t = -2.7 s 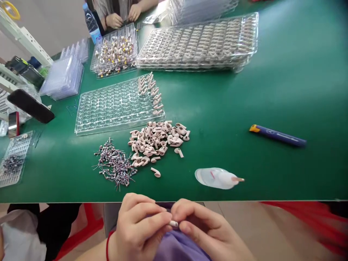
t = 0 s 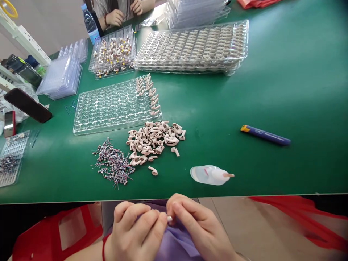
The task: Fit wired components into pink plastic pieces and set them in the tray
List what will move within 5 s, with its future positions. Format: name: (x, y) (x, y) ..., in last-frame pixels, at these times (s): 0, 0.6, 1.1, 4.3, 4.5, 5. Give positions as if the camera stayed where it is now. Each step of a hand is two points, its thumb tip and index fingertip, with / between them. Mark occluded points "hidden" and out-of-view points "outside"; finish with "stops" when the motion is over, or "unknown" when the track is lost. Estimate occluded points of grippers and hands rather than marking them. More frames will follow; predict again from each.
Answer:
left hand: (159, 228)/(167, 217) (163, 221)/(167, 218) (165, 224)/(170, 220) (132, 131)/(134, 132) (128, 160)/(129, 162) (122, 184)/(122, 180)
right hand: (174, 202)/(174, 221) (182, 198)/(173, 194) (168, 198)/(159, 199) (167, 194)/(158, 187) (155, 176)/(149, 172) (134, 173)/(132, 176)

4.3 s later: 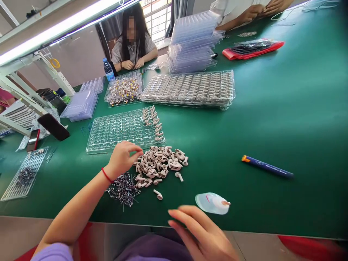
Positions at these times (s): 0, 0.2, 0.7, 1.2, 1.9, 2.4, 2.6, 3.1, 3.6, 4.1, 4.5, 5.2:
pink plastic earbud shell: (158, 194) (158, 194) (158, 194) (158, 194) (158, 194) (161, 196) (160, 198) (157, 205) (157, 209) (158, 210) (162, 213) (168, 219)
small wired component: hidden hidden hidden (145, 197) (163, 236) (173, 218) (176, 213) (178, 215) (171, 220) (172, 221) (173, 222) (176, 223)
left hand: (141, 152)/(143, 153) (136, 179)/(138, 182) (129, 205)/(130, 200) (143, 204)/(142, 196) (165, 239)/(166, 238) (159, 196)/(161, 193) (163, 199)/(163, 199) (155, 201)/(160, 202) (153, 205)/(155, 204) (155, 205)/(157, 205) (158, 211)/(159, 207) (172, 228)/(168, 217)
right hand: (175, 219)/(165, 210) (162, 199)/(156, 195) (142, 193)/(140, 196) (154, 201)/(150, 201) (166, 237)/(166, 244) (182, 223)/(180, 224) (186, 223)/(186, 226) (194, 233)/(188, 233) (190, 237)/(183, 234) (191, 237)/(184, 237) (189, 235)/(183, 234) (185, 229)/(179, 229)

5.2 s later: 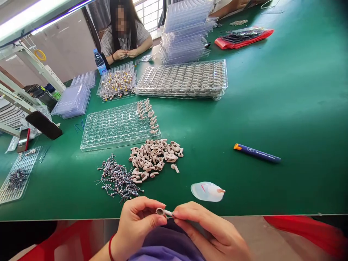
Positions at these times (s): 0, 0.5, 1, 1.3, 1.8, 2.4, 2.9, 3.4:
pink plastic earbud shell: (164, 212) (169, 218) (169, 221) (170, 225) (171, 227) (174, 225) (157, 200) (158, 201)
translucent glue bottle: (207, 191) (207, 191) (207, 191) (207, 191) (207, 191) (207, 191) (208, 195) (202, 229)
left hand: (168, 221)/(165, 210) (173, 227)/(169, 215) (171, 233)/(169, 225) (173, 227)/(173, 230) (173, 231)/(174, 230) (166, 229)/(172, 225) (150, 208)/(158, 203) (151, 208)/(158, 203)
right hand: (181, 220)/(176, 221) (180, 222)/(178, 220) (182, 223)/(177, 225) (181, 225)/(176, 227) (181, 228)/(177, 231) (189, 226)/(183, 225) (199, 201)/(203, 185) (200, 236)/(196, 214)

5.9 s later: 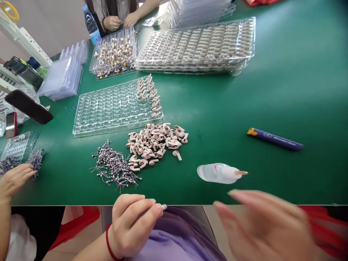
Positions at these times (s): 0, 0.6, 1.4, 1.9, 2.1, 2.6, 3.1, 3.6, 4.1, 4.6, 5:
pink plastic earbud shell: (163, 207) (172, 222) (172, 226) (172, 228) (172, 230) (171, 230) (173, 229) (173, 228) (175, 230) stops
left hand: (153, 211)/(160, 208) (157, 227)/(168, 223) (162, 230)/(170, 225) (160, 233)/(170, 227) (160, 234)/(170, 228) (159, 234)/(170, 227) (160, 232)/(169, 228) (162, 231)/(169, 227) (162, 232)/(171, 230) (165, 236)/(173, 231) (166, 234)/(176, 230)

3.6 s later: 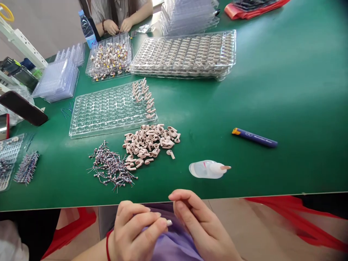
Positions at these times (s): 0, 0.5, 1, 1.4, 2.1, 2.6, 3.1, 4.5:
pink plastic earbud shell: (169, 223) (171, 225) (172, 226) (172, 224) (149, 215) (149, 211) (150, 210) (153, 217)
left hand: (158, 227)/(165, 223) (158, 228)/(167, 225) (161, 231)/(169, 226) (162, 229)/(171, 224) (152, 215)/(154, 217) (151, 209)/(155, 214) (151, 209)/(154, 212) (156, 221)/(154, 220)
right hand: (178, 203)/(169, 201) (171, 201)/(163, 200) (171, 201)/(164, 201) (170, 200)/(163, 201) (161, 218)/(152, 217) (159, 212)/(152, 214) (160, 210)/(154, 216) (167, 214)/(158, 219)

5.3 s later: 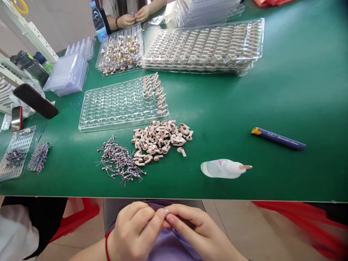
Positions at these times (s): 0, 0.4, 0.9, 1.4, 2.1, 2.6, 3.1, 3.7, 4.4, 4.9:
pink plastic earbud shell: (166, 212) (166, 212) (162, 207) (162, 208) (141, 124) (142, 97) hidden hidden hidden hidden
small wired component: hidden hidden hidden hidden hidden hidden hidden (144, 174) (159, 173) (157, 171)
left hand: (159, 224)/(166, 212) (159, 224)/(167, 213) (164, 212)/(164, 210) (163, 207)/(166, 213) (142, 126)/(144, 127) (142, 99)/(145, 98) (140, 119)/(141, 120) (133, 173)/(135, 171) (142, 169)/(145, 168) (135, 163)/(141, 164)

